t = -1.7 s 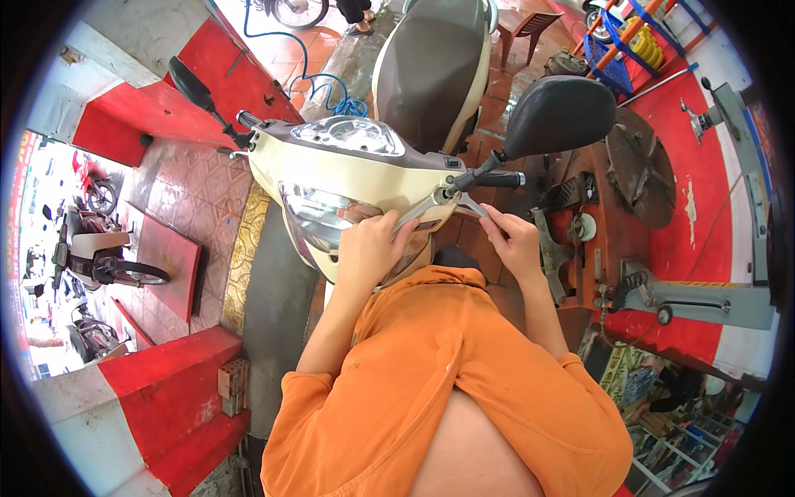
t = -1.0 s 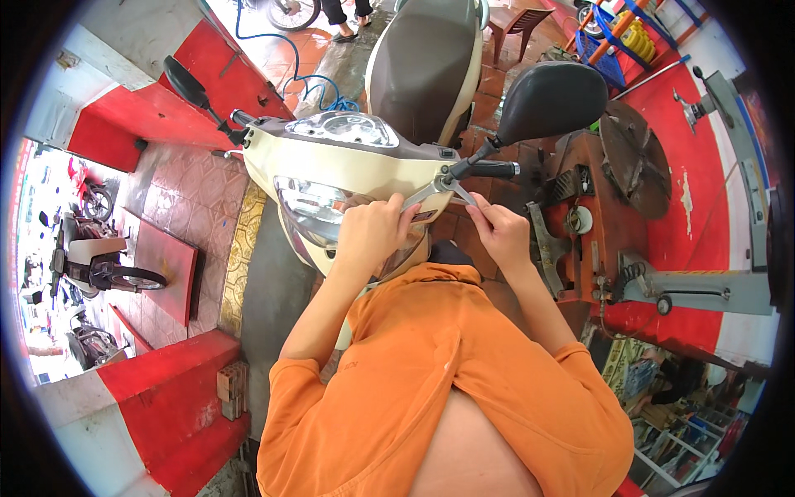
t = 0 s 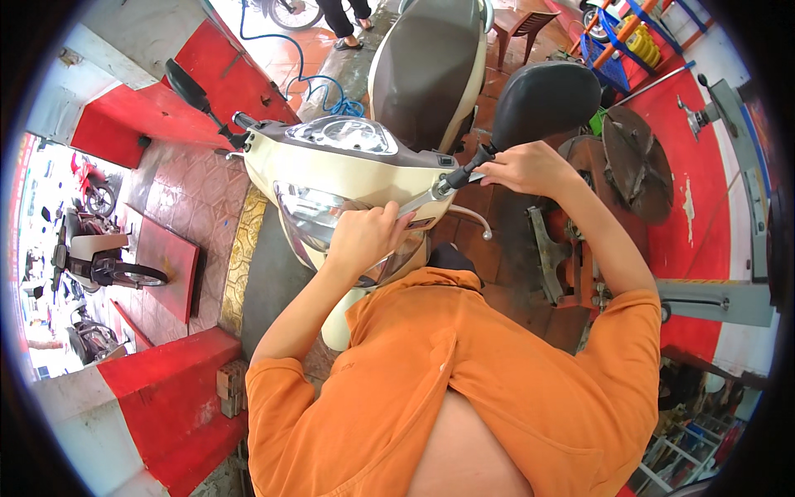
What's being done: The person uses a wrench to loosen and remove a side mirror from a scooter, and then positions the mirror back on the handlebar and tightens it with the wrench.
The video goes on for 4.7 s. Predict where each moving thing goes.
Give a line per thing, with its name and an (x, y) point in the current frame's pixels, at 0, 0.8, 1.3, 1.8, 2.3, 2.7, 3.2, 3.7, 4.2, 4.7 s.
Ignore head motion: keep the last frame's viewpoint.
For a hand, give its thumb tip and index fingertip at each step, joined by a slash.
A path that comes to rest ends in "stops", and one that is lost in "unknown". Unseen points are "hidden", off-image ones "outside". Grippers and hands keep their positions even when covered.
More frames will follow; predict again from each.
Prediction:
silver combination wrench: (479, 175) (479, 172) (479, 169) (468, 151) (442, 148) (441, 152) (438, 146) (435, 147) (448, 148) (449, 154)
right hand: (489, 181)/(485, 168) (482, 175)/(495, 163) (487, 109)/(493, 112) (481, 88)/(467, 92) (420, 82)/(415, 95) (428, 85)/(420, 94) (409, 89)/(416, 99) (406, 89)/(407, 104) (441, 138)/(447, 120) (439, 143)/(462, 121)

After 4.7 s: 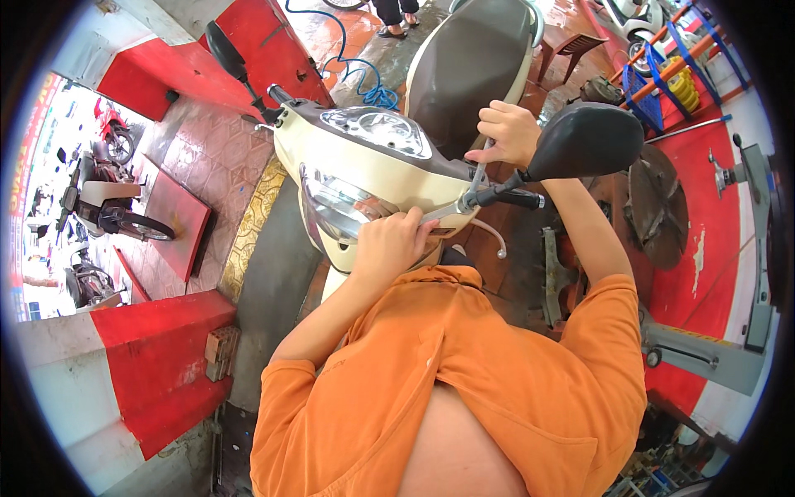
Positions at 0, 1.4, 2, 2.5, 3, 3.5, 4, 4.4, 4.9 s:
black side mirror: (584, 142) (597, 189) (533, 313) (586, 270) (598, 230) (598, 230) (598, 230) (598, 231) (582, 256)
silver combination wrench: (479, 168) (482, 239) (425, 223) (463, 245) (484, 263) (440, 272) (395, 250) (365, 243) (328, 214)
tarnished brownish wrench: (434, 215) (432, 219) (432, 218) (431, 218) (430, 218) (375, 239) (356, 224) (343, 213) (325, 184)
left hand: (435, 222)/(409, 231) (434, 225)/(411, 236) (420, 240)/(423, 231) (436, 225)/(415, 233) (430, 228)/(409, 233) (405, 269)/(376, 268) (387, 234)/(400, 255) (353, 217)/(370, 242) (330, 185)/(341, 217)
right hand: (472, 155)/(498, 136) (484, 263)/(485, 255) (417, 218)/(391, 232) (456, 261)/(450, 282) (480, 280)/(469, 303) (446, 273)/(448, 275) (458, 253)/(459, 246) (554, 245)/(564, 181) (506, 249)/(502, 209)

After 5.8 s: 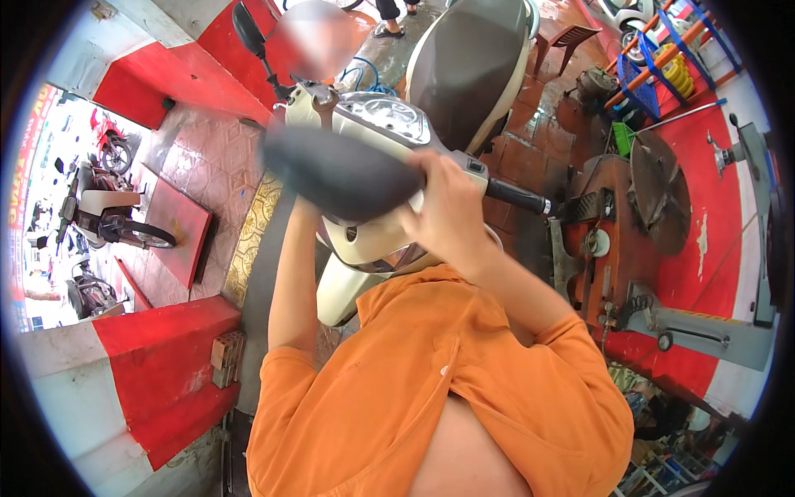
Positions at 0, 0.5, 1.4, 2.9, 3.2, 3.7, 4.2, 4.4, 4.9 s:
black side mirror: (342, 171) (582, 109) (598, 260) (477, 309) (391, 82) (519, 312) (576, 97) (566, 295) (458, 56)
tarnished brownish wrench: (325, 117) (328, 131) (333, 132) (326, 129) (317, 129) (322, 134) (325, 136) (331, 132) (321, 134)
right hand: (399, 192)/(418, 178) (509, 128)/(500, 138) (506, 209)/(510, 187) (480, 208)/(473, 189) (425, 158)/(417, 163) (487, 211)/(481, 198) (493, 147)/(479, 145) (496, 211)/(491, 201) (467, 157)/(464, 152)

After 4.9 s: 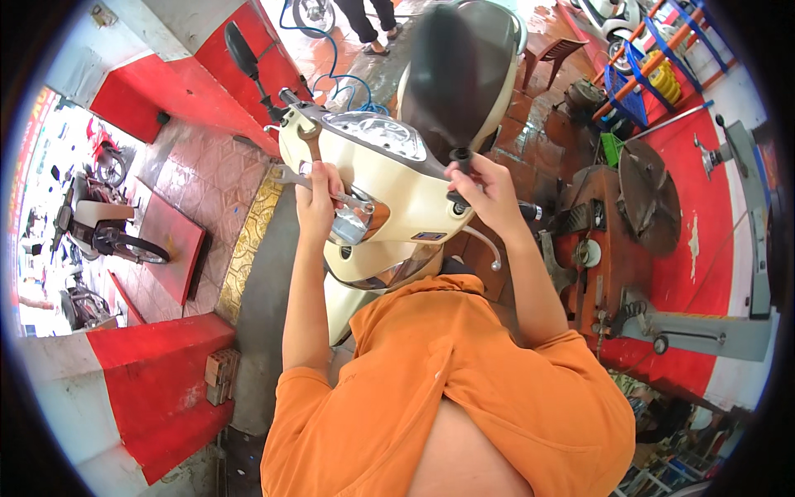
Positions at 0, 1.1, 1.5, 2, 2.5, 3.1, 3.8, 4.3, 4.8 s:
black side mirror: (443, 77) (517, 321) (363, 286) (472, 76) (588, 153) (544, 309) (397, 324) (370, 135) (341, 154)
silver combination wrench: (323, 190) (323, 191) (324, 193) (325, 192) (323, 192) (321, 190) (327, 191) (329, 197) (348, 212)
right hand: (454, 175)/(451, 170) (434, 211)/(443, 210) (431, 206)/(423, 188) (454, 133)/(442, 147) (537, 193)/(513, 180) (448, 234)/(456, 233) (440, 282)/(409, 268) (413, 179)/(412, 166) (394, 197)/(388, 190)

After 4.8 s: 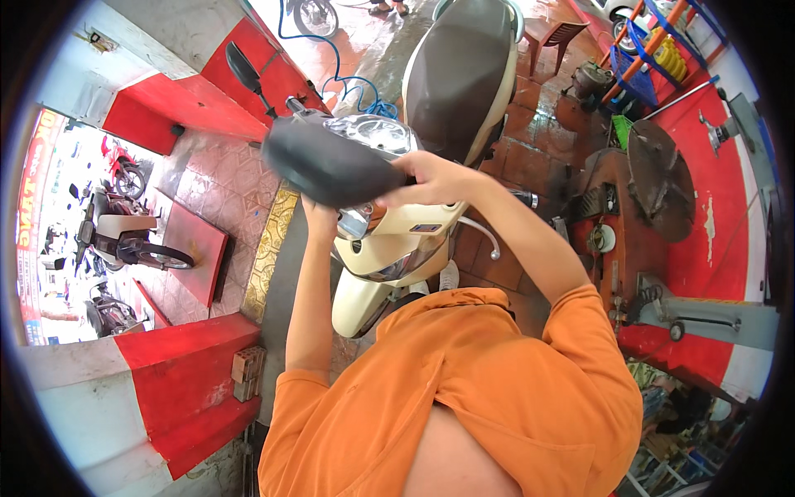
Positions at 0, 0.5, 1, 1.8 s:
black side mirror: (330, 162) (572, 171) (572, 166) (609, 250)
silver combination wrench: (350, 211) (325, 203) stops
left hand: (318, 177)/(331, 188) (306, 177)/(327, 204) stops
right hand: (380, 196)/(377, 190) (499, 192)/(495, 182) (495, 185)/(497, 177) (512, 195)/(516, 168)

